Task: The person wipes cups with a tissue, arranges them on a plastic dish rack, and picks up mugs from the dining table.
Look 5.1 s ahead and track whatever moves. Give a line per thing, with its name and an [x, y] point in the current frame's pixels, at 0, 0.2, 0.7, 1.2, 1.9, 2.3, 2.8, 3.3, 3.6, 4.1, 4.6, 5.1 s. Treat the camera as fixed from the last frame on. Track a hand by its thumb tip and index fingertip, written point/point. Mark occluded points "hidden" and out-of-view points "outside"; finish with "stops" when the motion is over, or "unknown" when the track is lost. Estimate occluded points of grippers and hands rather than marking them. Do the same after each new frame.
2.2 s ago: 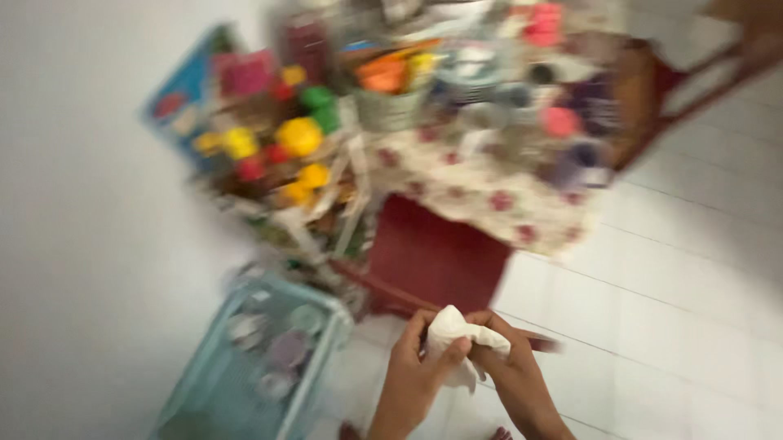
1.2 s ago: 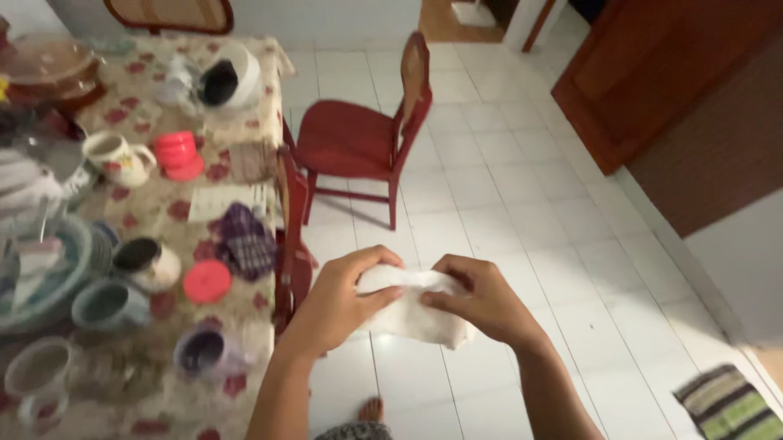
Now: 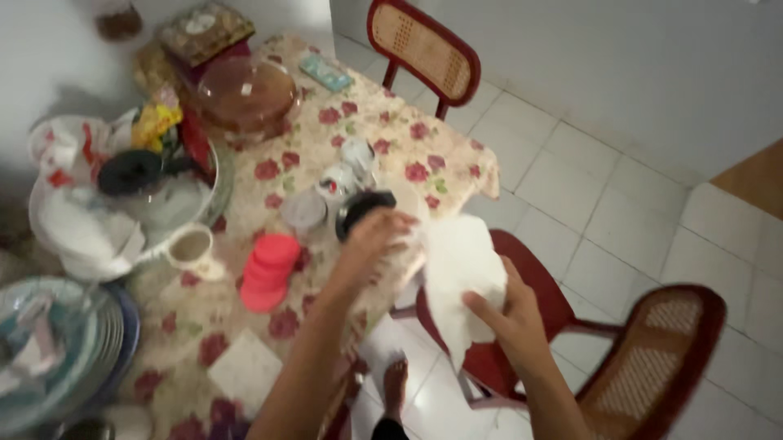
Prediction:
white tissue: [462, 279] [467, 261] [477, 261] [488, 260] hidden hidden hidden outside outside hidden hidden hidden
white rooster cup: [355, 153] [355, 153] [365, 178] [339, 158] [414, 262] [424, 436] outside hidden hidden hidden hidden hidden
left hand: [398, 225]/[404, 224] [358, 161]/[344, 154] [375, 182]/[351, 159] [357, 160]/[329, 146] [430, 276]/[407, 226] outside/[380, 390] outside unknown
right hand: [466, 295]/[466, 272] [463, 280]/[504, 223] [484, 268]/[477, 248] [493, 238]/[492, 231] [452, 306]/[435, 294] outside outside outside unknown

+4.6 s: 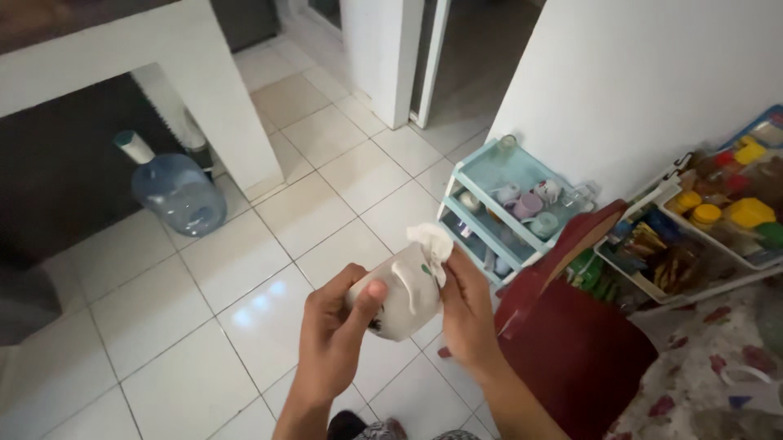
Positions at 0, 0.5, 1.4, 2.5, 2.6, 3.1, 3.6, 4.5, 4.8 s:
white tissue: [432, 244] [439, 112] [519, 110] [530, 172] [528, 176] [534, 176] [541, 161] stops
white rooster cup: [396, 293] [404, 92] [491, 77] [541, 123] [540, 130] [543, 136] [541, 133] [542, 123] [536, 116]
left hand: [382, 280]/[388, 303] [400, 114]/[410, 122] [474, 55]/[483, 66] [526, 136]/[549, 124] [524, 140]/[550, 127] [526, 147]/[553, 132] [528, 148]/[551, 124] [538, 141]/[546, 117] [531, 136]/[540, 110]
right hand: [443, 268]/[425, 245] [424, 127]/[422, 125] [533, 103]/[520, 109] [517, 162]/[519, 166] [514, 167]/[518, 171] [527, 168]/[531, 172] [530, 153]/[535, 157] stops

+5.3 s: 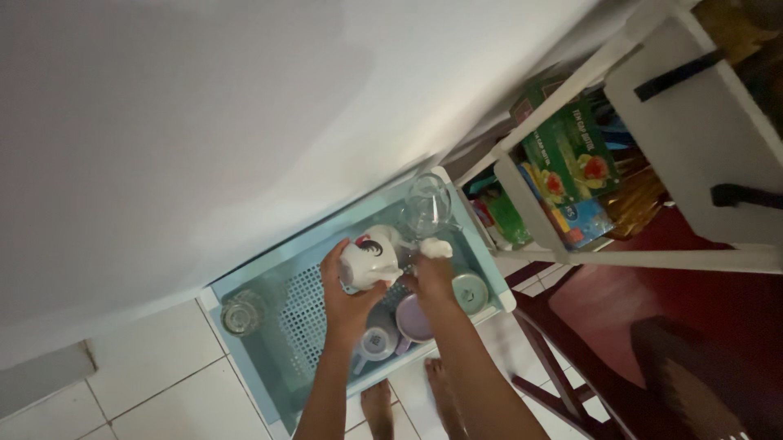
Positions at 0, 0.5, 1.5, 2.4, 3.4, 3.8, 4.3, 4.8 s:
white tissue: [436, 249] [444, 249] [443, 249] [532, 367] hidden hidden hidden hidden
white rooster cup: [367, 263] [363, 244] [390, 227] [433, 262] hidden hidden hidden hidden
left hand: [385, 282]/[343, 242] [389, 256]/[345, 228] [405, 241]/[359, 226] [462, 339]/[483, 343] unknown
right hand: [411, 253]/[409, 247] [421, 254]/[416, 240] [420, 255]/[425, 238] [565, 354]/[520, 334] unknown

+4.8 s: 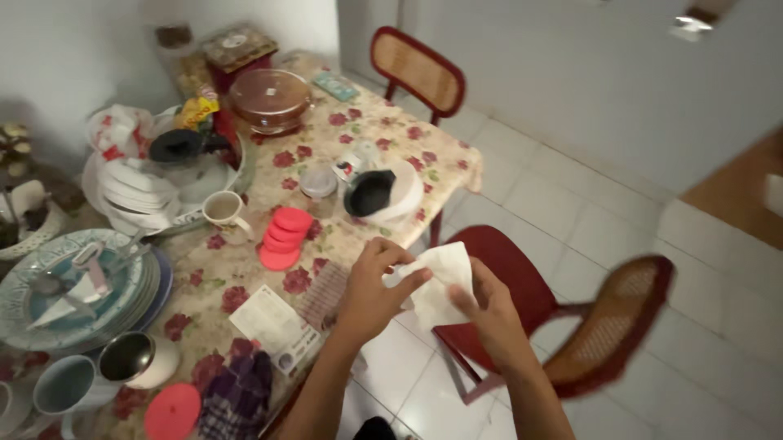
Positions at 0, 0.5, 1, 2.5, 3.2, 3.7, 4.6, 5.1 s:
white tissue: [440, 284] [437, 236] [438, 228] hidden hidden hidden hidden hidden
white rooster cup: [349, 166] [330, 176] [335, 178] outside hidden hidden hidden hidden
left hand: [425, 274]/[409, 261] [339, 192]/[325, 161] [337, 194]/[327, 169] outside unknown
right hand: [467, 280]/[443, 266] [437, 227]/[437, 233] [438, 220]/[437, 221] outside unknown

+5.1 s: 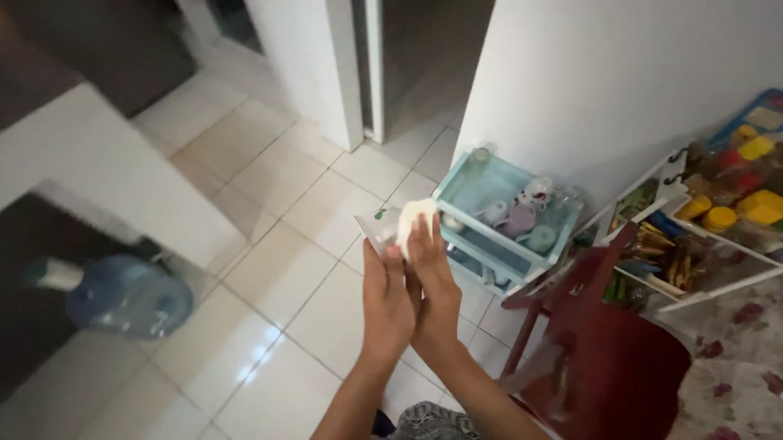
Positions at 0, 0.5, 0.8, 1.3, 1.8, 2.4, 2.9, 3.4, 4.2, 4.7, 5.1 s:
white tissue: [416, 224] [390, 157] [452, 141] [470, 91] [478, 96] [508, 81] [474, 206] [455, 230] [444, 242] [443, 235] [451, 223]
white rooster cup: [384, 232] [372, 151] [422, 167] [457, 100] [476, 79] [493, 58] [502, 133] [499, 137] [494, 138] [499, 138] [501, 139]
left hand: [392, 244]/[400, 236] [348, 137]/[379, 144] [404, 125]/[427, 149] [444, 67]/[470, 90] [466, 46]/[490, 82] [508, 44]/[511, 52] [489, 143]/[513, 129] [489, 146]/[509, 142] [502, 150]/[493, 124] [502, 152]/[495, 123] [496, 151]/[499, 128]
right hand: [409, 268]/[413, 230] [396, 181]/[384, 162] [463, 157]/[453, 150] [471, 93]/[470, 102] [477, 97]/[474, 77] [489, 84]/[492, 71] [475, 214]/[479, 200] [464, 231]/[462, 231] [446, 245]/[445, 240] [444, 237]/[448, 235] [453, 223]/[455, 221]

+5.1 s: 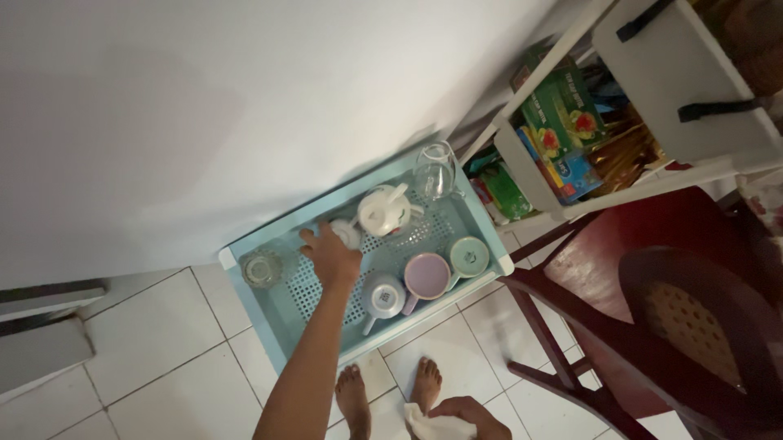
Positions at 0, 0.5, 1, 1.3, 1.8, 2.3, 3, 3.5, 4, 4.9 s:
white tissue: [438, 425] [397, 269] [377, 223] [401, 223] [403, 229] [405, 222] [407, 245] [412, 255] [391, 255] [364, 266]
white rooster cup: [384, 210] [384, 210] [309, 199] [327, 167] [350, 160] [350, 166] [341, 171] [348, 159] [315, 176] [283, 209]
white rooster cup: [344, 235] [324, 242] [314, 236] [322, 233] [338, 225] [335, 219] [342, 222] [347, 216] [324, 241] [310, 253]
left hand: [357, 254]/[327, 225] [363, 246]/[317, 220] [339, 249]/[318, 222] [337, 257]/[337, 223] [345, 253]/[340, 205] [373, 245]/[345, 207] [381, 236]/[346, 215] [370, 237]/[341, 195] [353, 251]/[299, 226] [336, 260]/[295, 226]
right hand: [441, 423]/[436, 411] [397, 235]/[408, 237] [367, 193]/[368, 191] [393, 190]/[399, 190] [403, 191]/[409, 200] [403, 192]/[415, 186] [411, 217]/[412, 205] [416, 215]/[420, 213] [387, 221]/[389, 215] [360, 237]/[357, 234]

